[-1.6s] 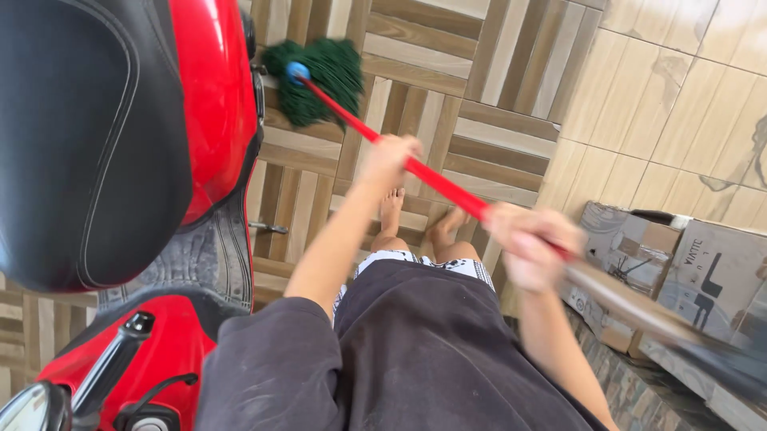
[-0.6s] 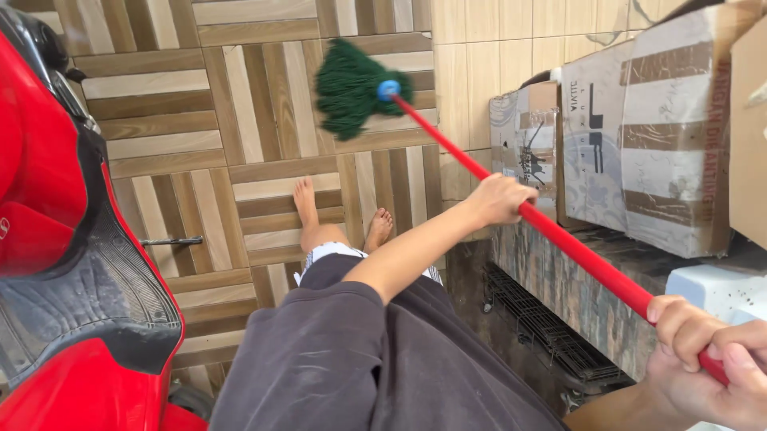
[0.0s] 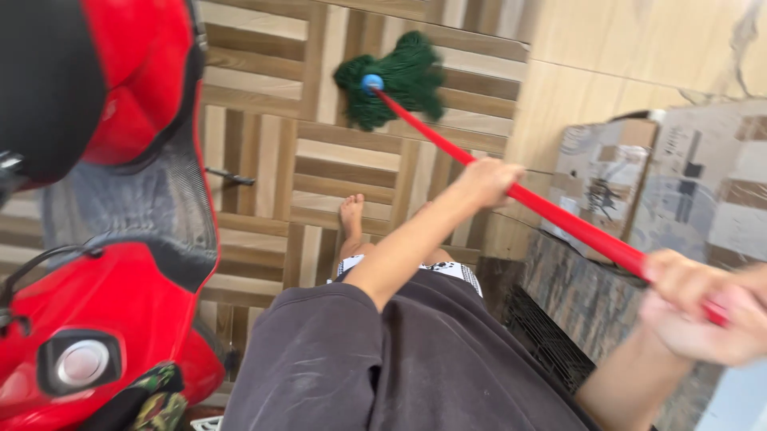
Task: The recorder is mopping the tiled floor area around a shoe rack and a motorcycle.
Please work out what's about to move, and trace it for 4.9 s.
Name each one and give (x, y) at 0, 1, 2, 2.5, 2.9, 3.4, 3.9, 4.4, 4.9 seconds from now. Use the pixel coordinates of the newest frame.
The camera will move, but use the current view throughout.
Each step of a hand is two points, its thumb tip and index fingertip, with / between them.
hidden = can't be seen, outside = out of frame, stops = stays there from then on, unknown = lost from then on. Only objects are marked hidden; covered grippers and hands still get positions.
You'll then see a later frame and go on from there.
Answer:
green string mop with red handle: (461, 157) (390, 258) (360, 220) (386, 216) (536, 276) (506, 315) (349, 406) outside (363, 427)
left hand: (510, 196)/(512, 181) (443, 272)/(443, 266) (349, 207)/(346, 208) (423, 226)/(422, 229) (593, 336)/(588, 328) (561, 344)/(551, 341) (365, 358)/(356, 359) outside (406, 402)/(401, 407)
right hand: (745, 309)/(709, 318) (574, 410)/(583, 408) (441, 245)/(440, 248) (537, 314)/(536, 316) unknown

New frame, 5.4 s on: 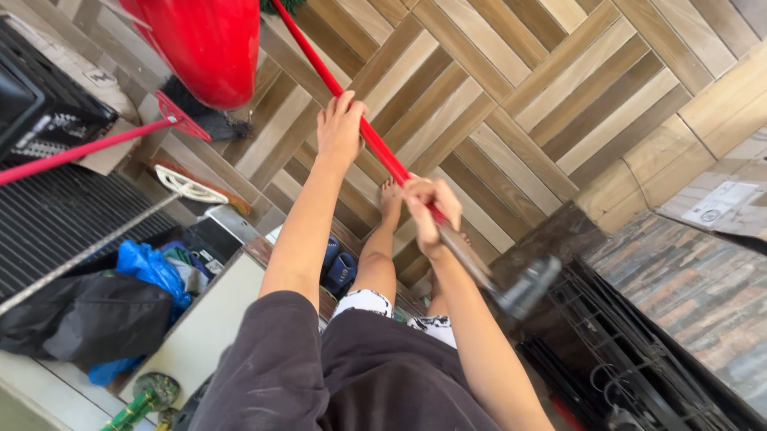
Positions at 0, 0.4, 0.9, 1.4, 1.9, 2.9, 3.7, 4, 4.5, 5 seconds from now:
green string mop with red handle: (369, 136) (371, 205) (251, 216) outside outside outside outside outside outside outside
black-bristled broom with pink-red handle: (66, 156) (66, 156) (66, 156) (66, 156) (12, 179) (15, 218) (70, 314) (47, 302) (75, 319) (46, 337)
white floor squeegee with metal handle: (90, 251) (90, 251) (90, 251) (90, 251) (90, 251) (90, 251) (90, 251) (85, 305) (97, 324) (52, 353)
left hand: (361, 131)/(363, 113) (454, 213)/(432, 226) (304, 171)/(298, 184) (114, 103)/(106, 105) (13, 127)/outside outside outside outside outside outside
right hand: (415, 199)/(424, 204) (612, 359)/(622, 367) (260, 272)/(286, 276) outside outside outside outside outside outside outside

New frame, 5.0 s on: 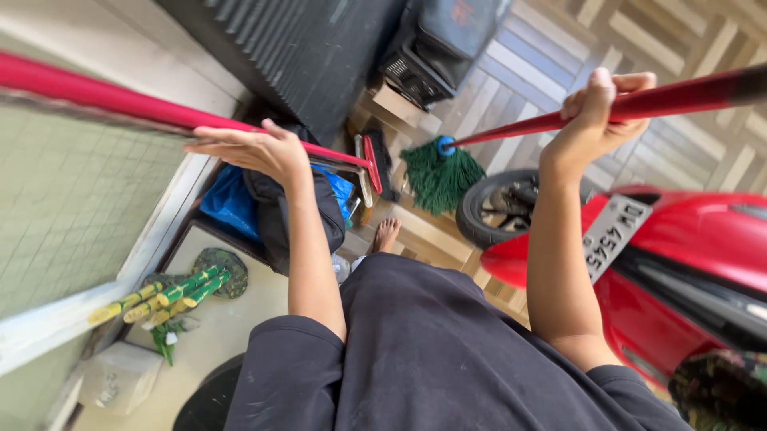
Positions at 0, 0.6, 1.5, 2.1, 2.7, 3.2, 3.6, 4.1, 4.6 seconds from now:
green string mop with red handle: (521, 128) (503, 119) (585, 146) (605, 160) (581, 222) (636, 384) (626, 246) (617, 114) (697, 198)
black-bristled broom with pink-red handle: (240, 129) (216, 136) (332, 162) stops
white floor squeegee with metal handle: (222, 138) (199, 123) (366, 178) stops
left hand: (261, 118)/(192, 133) (219, 116)/(161, 138) (458, 118)/(454, 91) (582, 151)/(588, 147) (558, 213)/(555, 203) (610, 339)/(592, 345) (601, 216)/(588, 222) (579, 112)/(589, 106) (652, 222)/(658, 218)
right hand: (605, 74)/(611, 97) (552, 53)/(559, 74) (716, 132)/(760, 135) (731, 253)/(724, 274) (651, 313)/(650, 331) outside (731, 358)/(746, 372) (688, 160)/(686, 177) outside

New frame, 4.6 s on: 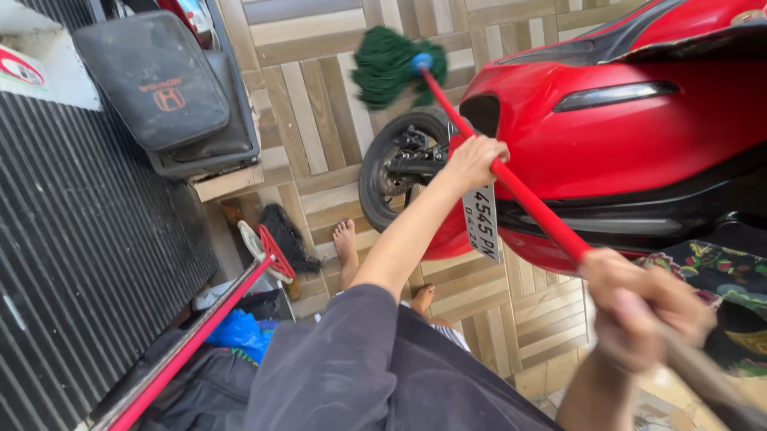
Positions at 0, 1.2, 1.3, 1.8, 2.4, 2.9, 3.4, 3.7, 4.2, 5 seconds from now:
green string mop with red handle: (503, 175) (568, 425) outside outside outside (602, 376) outside outside outside outside
left hand: (499, 168)/(500, 162) (544, 372)/(543, 373) (549, 384)/(546, 384) (510, 402)/(508, 404) (651, 414)/(649, 411) (561, 339)/(569, 332) (671, 427)/(677, 428) (657, 423)/(655, 422) (561, 423)/(561, 426) outside
right hand: (637, 302)/(629, 309) outside outside outside outside outside outside outside outside outside

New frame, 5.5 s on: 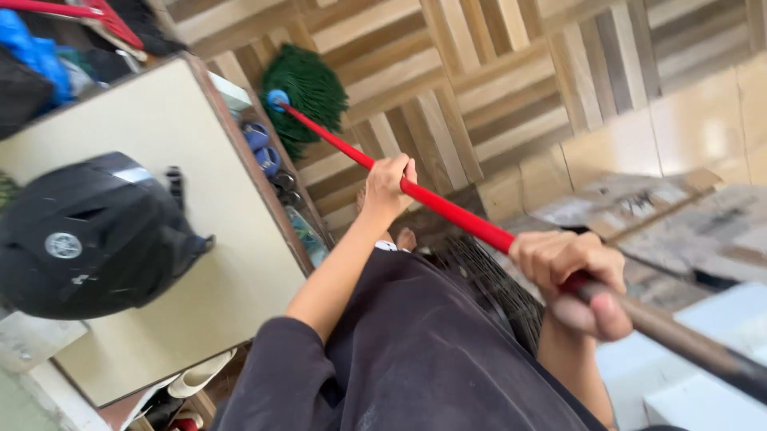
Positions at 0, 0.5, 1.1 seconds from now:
green string mop with red handle: (417, 193) (587, 276) (486, 286)
left hand: (415, 167)/(411, 172) (572, 254)/(573, 253) (482, 262)/(473, 257)
right hand: (603, 313)/(574, 289) outside outside/(641, 429)

